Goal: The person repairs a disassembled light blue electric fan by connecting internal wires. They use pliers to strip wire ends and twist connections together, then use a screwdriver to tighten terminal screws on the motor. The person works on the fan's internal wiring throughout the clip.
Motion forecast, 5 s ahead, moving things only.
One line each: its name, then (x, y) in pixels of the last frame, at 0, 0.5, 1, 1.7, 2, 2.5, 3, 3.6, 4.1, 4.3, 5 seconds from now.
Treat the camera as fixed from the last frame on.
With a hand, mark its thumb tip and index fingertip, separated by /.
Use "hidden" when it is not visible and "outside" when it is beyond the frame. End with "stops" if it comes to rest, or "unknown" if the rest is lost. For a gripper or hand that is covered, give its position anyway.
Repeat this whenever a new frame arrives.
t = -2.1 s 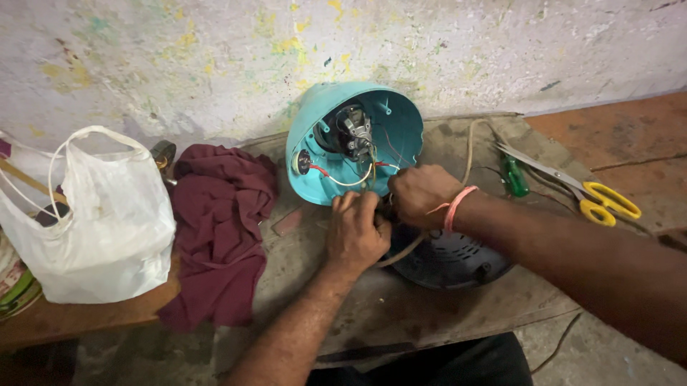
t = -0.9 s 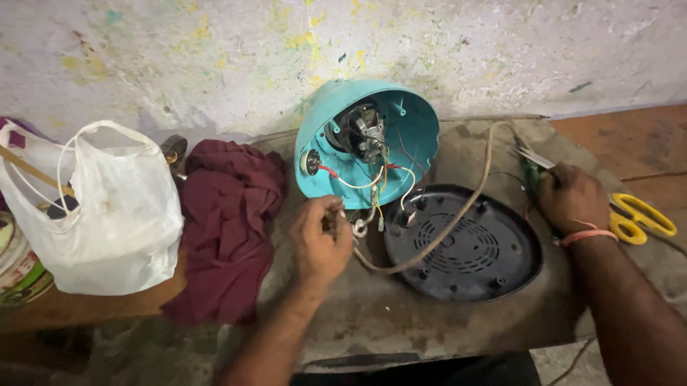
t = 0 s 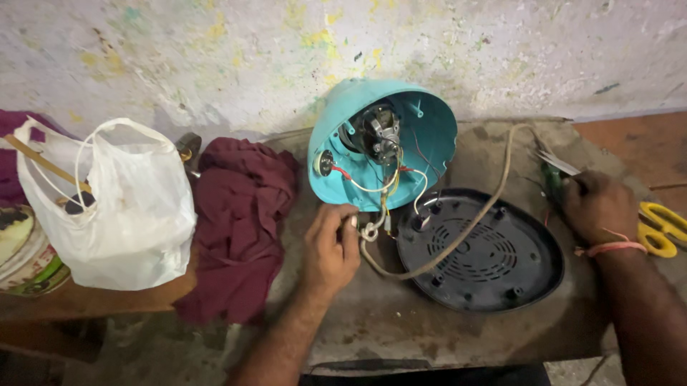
knotted beige power cord: (451, 247) (452, 244) (451, 244) (451, 243) (450, 239) (447, 240) (478, 237) (537, 233) (532, 239) stops
green wire with connector: hidden hidden hidden (379, 228) (379, 228) (379, 228) (379, 228) (379, 228) (379, 228) (373, 219) (307, 198)
left hand: (350, 221)/(352, 211) (363, 225)/(364, 213) (380, 232)/(376, 219) (365, 230)/(357, 220) (364, 242)/(355, 222) (358, 232)/(350, 221) (384, 221)/(384, 221) (474, 225)/(464, 204) (401, 229)/(385, 224) (381, 230)/(363, 224) (318, 189)/(310, 189)

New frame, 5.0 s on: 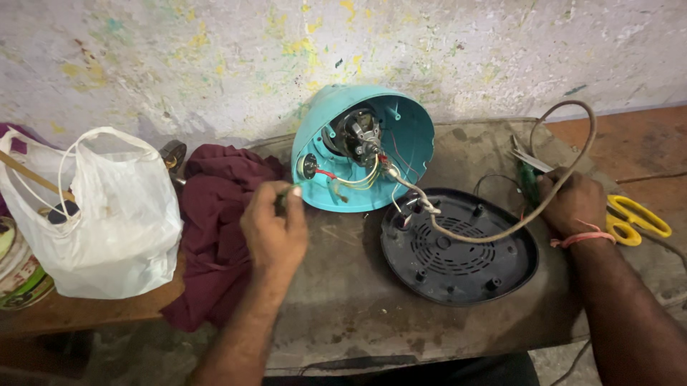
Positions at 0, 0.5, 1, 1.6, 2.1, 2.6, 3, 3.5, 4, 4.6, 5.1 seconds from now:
green wire with connector: (286, 196) (287, 209) (294, 215) (301, 220) (306, 223) (318, 226) (327, 218) (362, 159) (335, 163) (311, 171) (310, 170)
left hand: (297, 188)/(289, 187) (295, 208)/(283, 205) (301, 222)/(285, 193) (306, 223)/(297, 202) (313, 220)/(303, 204) (327, 230)/(310, 204) (329, 227)/(319, 210) (299, 210)/(274, 188) (294, 180)/(270, 144) (284, 179)/(279, 146) (284, 175)/(283, 148)
right hand: (540, 178)/(546, 178) (539, 179)/(546, 180) (538, 180)/(545, 182) (564, 182)/(568, 182) (479, 229)/(482, 215) (337, 239)/(319, 220) (343, 228)/(337, 211) (363, 166)/(365, 163) (346, 161)/(346, 156) (317, 176)/(312, 165) (314, 178)/(313, 169)

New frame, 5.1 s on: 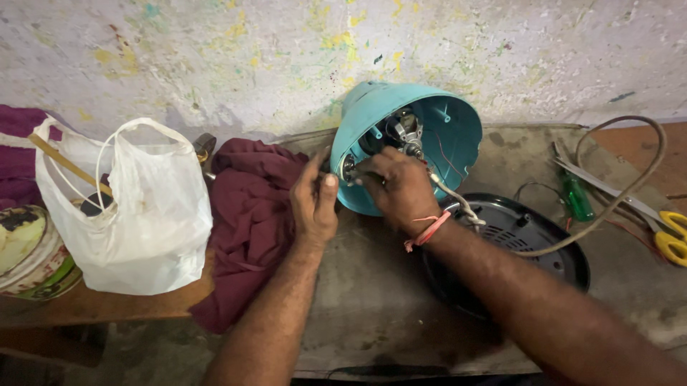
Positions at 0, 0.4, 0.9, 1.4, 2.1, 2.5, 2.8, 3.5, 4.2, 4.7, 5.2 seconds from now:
right hand: (359, 181)/(359, 172) (358, 181)/(359, 176) (360, 186)/(358, 169) (390, 176)/(377, 170) (388, 183)/(375, 177) (368, 193)/(369, 181) (369, 170)/(376, 152) (364, 171)/(364, 160) stops

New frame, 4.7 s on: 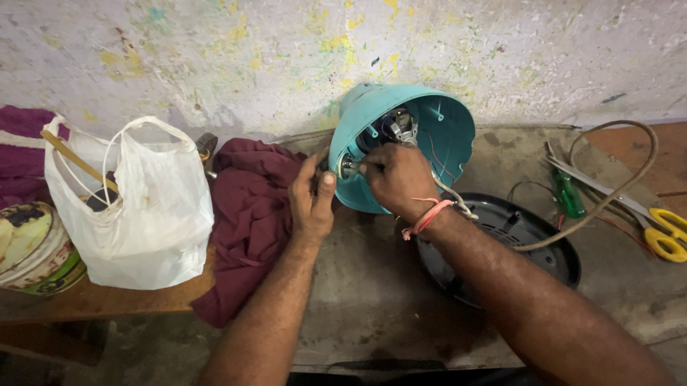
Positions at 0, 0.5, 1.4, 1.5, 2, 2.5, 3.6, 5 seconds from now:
right hand: (364, 165)/(363, 162) (362, 166)/(362, 163) (364, 167)/(365, 161) (364, 167)/(365, 161) (364, 167)/(364, 162) (364, 168)/(364, 162) (362, 164)/(354, 166) (410, 206)/(410, 199)

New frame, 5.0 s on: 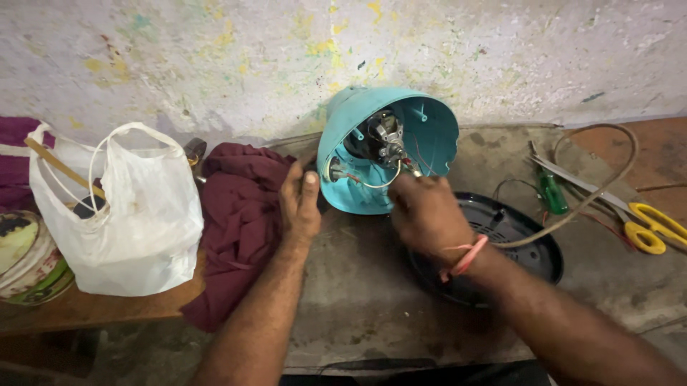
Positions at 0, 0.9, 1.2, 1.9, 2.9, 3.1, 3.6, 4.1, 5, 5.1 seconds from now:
knotted beige power cord: (534, 236) (539, 231) (541, 231) (535, 232) (530, 233) (526, 234) stops
yellow wire with connector: hidden hidden hidden hidden (402, 206) (402, 206) (409, 181) (411, 190) (382, 198) (378, 199)
left hand: (312, 173)/(318, 151) (306, 170)/(317, 151) (304, 171)/(315, 153) (304, 172)/(316, 159) (382, 216)/(377, 201) (379, 210)/(375, 183) (391, 196)/(368, 146) (396, 198)/(363, 150) (384, 202)/(365, 179) (382, 202)/(363, 186)
right hand: (397, 204)/(397, 197) (425, 188)/(410, 175) (416, 188)/(403, 165) (380, 190)/(372, 180) (609, 172)/(615, 164) (597, 169)/(605, 168) (585, 170)/(592, 165) stops

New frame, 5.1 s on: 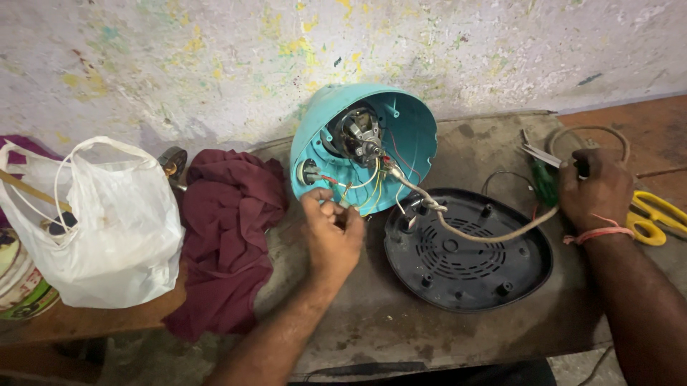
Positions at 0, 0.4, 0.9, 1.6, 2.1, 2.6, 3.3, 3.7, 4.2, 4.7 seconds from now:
knotted beige power cord: (513, 234) (511, 233) (513, 232) (511, 232) (539, 219) (527, 226) (517, 235) stops
yellow wire with connector: (349, 205) (353, 209) (379, 216) (372, 209) (385, 207) (383, 210) (372, 212) (368, 213) (374, 215) (374, 215)
left hand: (354, 208)/(333, 192) (351, 209)/(351, 209) (375, 225)/(382, 212) (362, 219)/(370, 201) (378, 222)/(387, 208) (373, 219)/(381, 209) (373, 219)/(373, 210) (371, 216)/(366, 214) stops
right hand: (570, 166)/(575, 161) (567, 166)/(572, 161) (567, 166)/(572, 162) (574, 161)/(578, 160) (427, 207)/(444, 193) (386, 170)/(396, 158) (381, 203)/(379, 190) (381, 204)/(363, 189) (368, 162)/(385, 151) (373, 164)/(378, 158)

